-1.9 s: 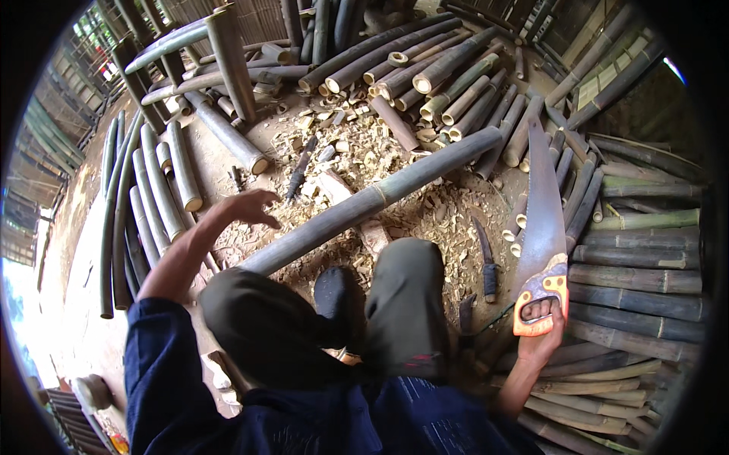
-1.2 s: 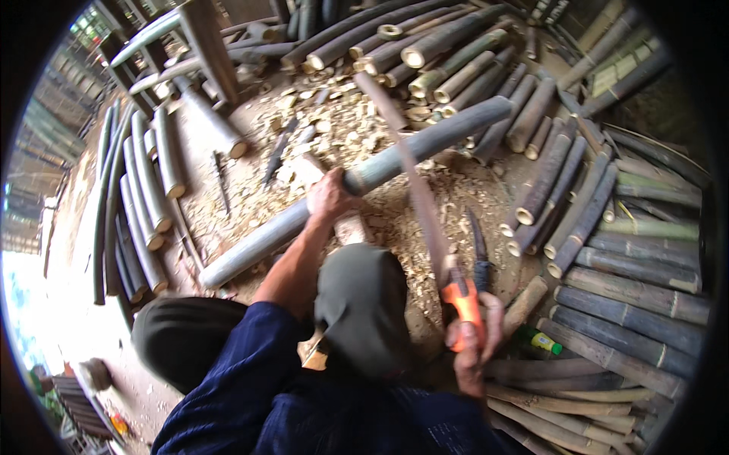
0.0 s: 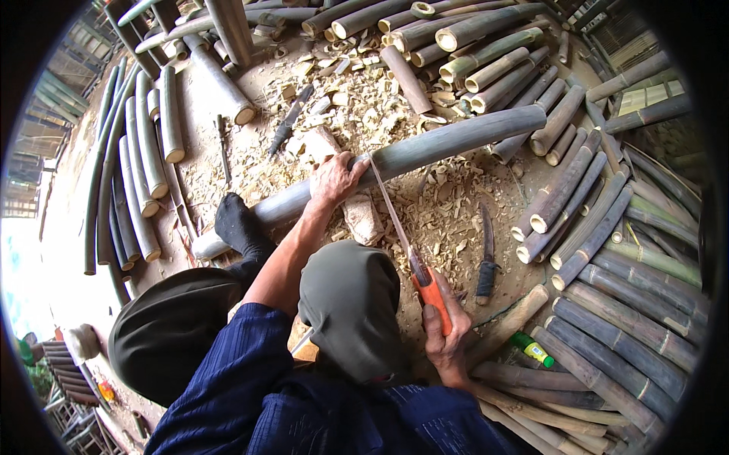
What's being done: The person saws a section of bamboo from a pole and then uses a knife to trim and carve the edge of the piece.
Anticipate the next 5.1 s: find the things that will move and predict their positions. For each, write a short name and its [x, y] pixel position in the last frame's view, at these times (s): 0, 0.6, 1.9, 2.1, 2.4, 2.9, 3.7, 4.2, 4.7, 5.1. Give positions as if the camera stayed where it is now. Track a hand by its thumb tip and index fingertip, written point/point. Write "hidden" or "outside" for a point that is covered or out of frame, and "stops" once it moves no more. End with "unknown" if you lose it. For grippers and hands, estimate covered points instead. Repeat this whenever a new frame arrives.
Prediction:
orange-handled hand saw: [408, 250] [395, 208] [392, 194] [396, 206] [386, 167] [380, 178] [386, 177] [386, 180] [387, 198] [380, 170]
left hand: [369, 163]/[353, 162] [371, 162]/[354, 164] [370, 194]/[359, 162] [366, 191]/[353, 157] [368, 190]/[355, 158] [362, 190]/[347, 157] [367, 188]/[351, 155] stops
right hand: [431, 305]/[436, 273] [422, 257]/[422, 235] [413, 242]/[417, 220] [420, 262]/[424, 238] [399, 203]/[403, 186] [395, 220]/[398, 197] [399, 212]/[403, 192] [392, 212]/[394, 195] [397, 237]/[404, 214] [383, 192]/[387, 184]

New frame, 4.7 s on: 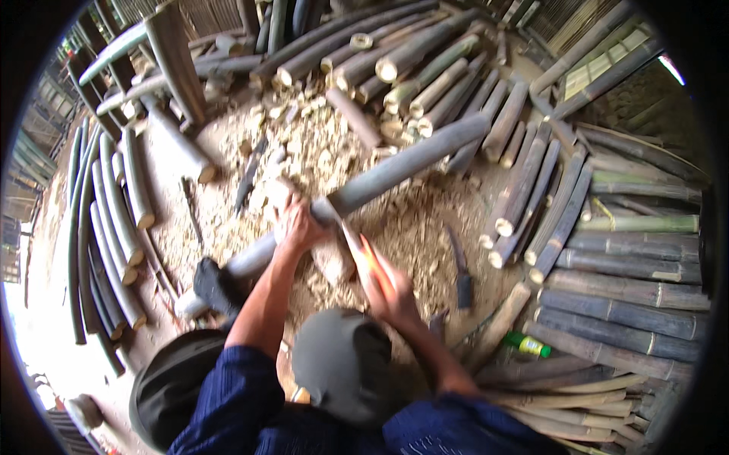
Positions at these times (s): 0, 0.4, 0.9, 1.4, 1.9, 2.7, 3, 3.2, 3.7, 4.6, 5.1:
orange-handled hand saw: [351, 239] [340, 213] [335, 212] [339, 215] [338, 227] [361, 252] [390, 304] [350, 227] [348, 216] [352, 229] [345, 219]
right hand: [368, 274]/[370, 251] [346, 234]/[349, 225] [341, 246]/[348, 230] [345, 252]/[352, 230] [345, 260]/[344, 236] [376, 285]/[375, 268] [418, 344]/[414, 317] [362, 258]/[363, 245] [356, 238]/[364, 241] [363, 259]/[366, 257] [353, 248]/[357, 247]

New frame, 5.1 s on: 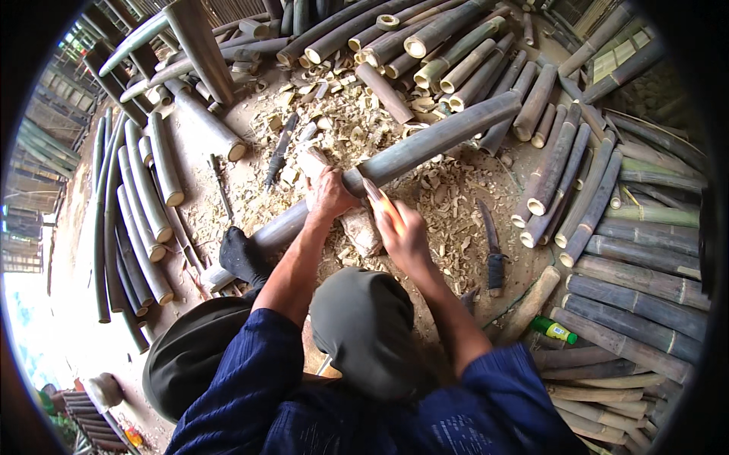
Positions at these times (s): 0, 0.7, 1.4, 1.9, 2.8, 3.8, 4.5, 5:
orange-handled hand saw: [372, 191] [411, 276] [382, 219] [390, 225] [408, 261] [406, 250] [379, 204] [379, 215]
right hand: [381, 220]/[385, 220] [428, 319]/[435, 291] [396, 256]/[401, 245] [405, 261]/[409, 256] [432, 298]/[430, 284] [432, 287]/[430, 273] [382, 233]/[392, 229] [389, 249]/[395, 243]

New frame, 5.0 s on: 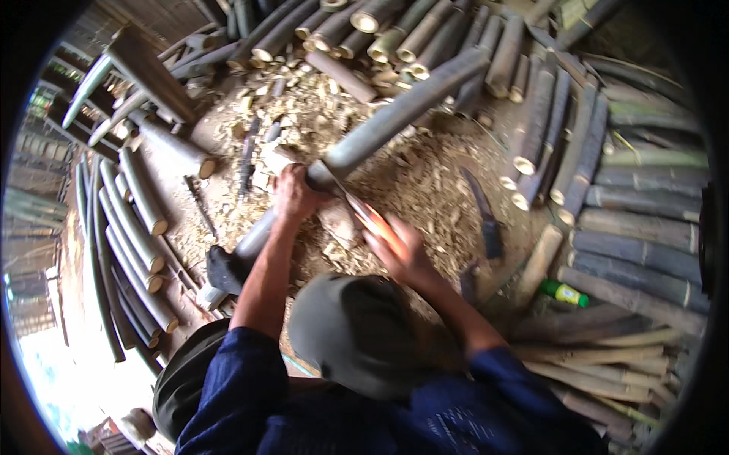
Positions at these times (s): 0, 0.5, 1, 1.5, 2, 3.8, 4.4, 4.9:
orange-handled hand saw: [355, 205] [364, 222] [371, 230] [385, 244] [373, 233] [384, 225] [561, 259] [524, 247]
gray bamboo pole: [294, 198] [287, 201] [286, 201] [293, 197] [287, 195] [280, 214] [257, 234] [257, 234]
left hand: [333, 197]/[308, 167] [325, 192]/[299, 164] [323, 198]/[298, 169] [322, 199]/[297, 170] [322, 200]/[297, 169] [329, 191]/[309, 163] [214, 167]/[203, 171] [100, 227]/[101, 228]
right hand: [371, 240]/[378, 232] [389, 260]/[396, 254] [394, 271]/[396, 256] [402, 282]/[404, 265] [397, 274]/[397, 259] [404, 268]/[408, 234] [526, 308]/[556, 296] [481, 283]/[505, 260]

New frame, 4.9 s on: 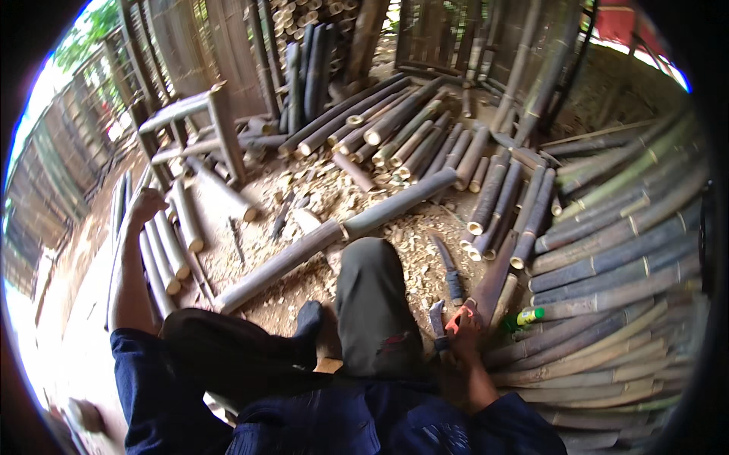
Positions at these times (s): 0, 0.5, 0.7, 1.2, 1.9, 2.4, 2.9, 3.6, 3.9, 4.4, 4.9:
gray bamboo pole: [279, 266] [279, 266] [279, 266] [279, 266] [279, 266] [271, 233] [285, 184] [320, 256] [319, 257] [291, 272] [289, 274]
blue-gray bamboo section: [401, 202] [401, 202] [401, 202] [416, 203] [475, 182] [480, 187] stops
curved knife with black handle: [449, 270] [449, 270] [449, 270] [449, 270] [449, 270] [449, 270] [449, 270] [449, 270] [449, 270] [459, 269] [395, 249]
pale wooden block: [319, 237] [319, 237] [319, 237] [319, 237] [319, 237] [334, 241] [333, 249] [346, 276] stops
left hand: [166, 205]/[165, 207] [325, 331]/[322, 334] [331, 326]/[324, 333] [325, 327]/[319, 335] [262, 282]/[273, 286] [233, 245]/[239, 242] [278, 232]/[263, 207] [301, 281]/[301, 254] [295, 278]/[296, 255] [277, 294]/[282, 270] [285, 296]/[285, 267]
right hand: [454, 324]/[472, 302] [410, 250]/[420, 253] [395, 225]/[404, 237] [427, 200]/[419, 205] [469, 203]/[480, 199] [356, 284]/[368, 268] [349, 286]/[363, 265] [357, 314]/[367, 306] [428, 279]/[440, 273] [461, 289]/[473, 283] [398, 280]/[405, 268]

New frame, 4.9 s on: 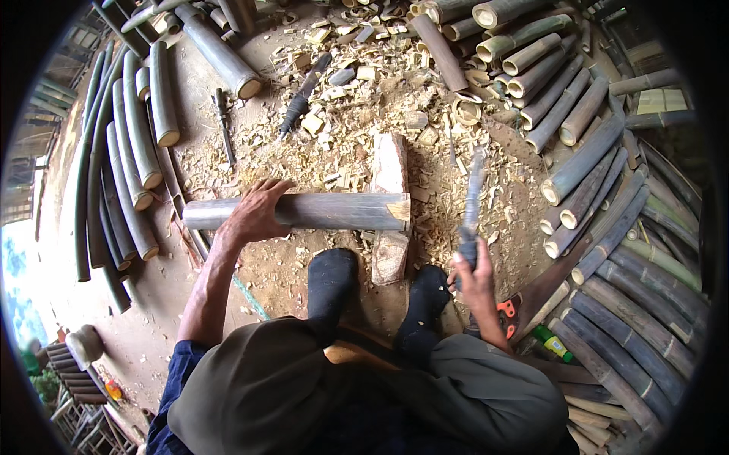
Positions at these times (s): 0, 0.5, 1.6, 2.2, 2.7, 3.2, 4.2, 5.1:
gray bamboo pole: [298, 212] [296, 213] [297, 216] [301, 214] [299, 216] [297, 218] [298, 212] [296, 195]
curved knife with black handle: [472, 216] [411, 194] [404, 182] [414, 198] [408, 188] [399, 175] [411, 192] [422, 186]
left hand: [290, 233]/[294, 186] [331, 229]/[331, 204] [332, 222]/[334, 200] [333, 221]/[336, 195] [336, 223]/[335, 193] [322, 236]/[326, 194] [325, 226]/[324, 196] [328, 200]/[326, 170]
right hand: [456, 254]/[468, 233] [420, 240]/[437, 211] [425, 224]/[437, 208] [426, 229]/[436, 213] [424, 227]/[436, 214] [419, 224]/[433, 210] [421, 222]/[437, 211] [428, 225]/[443, 210]

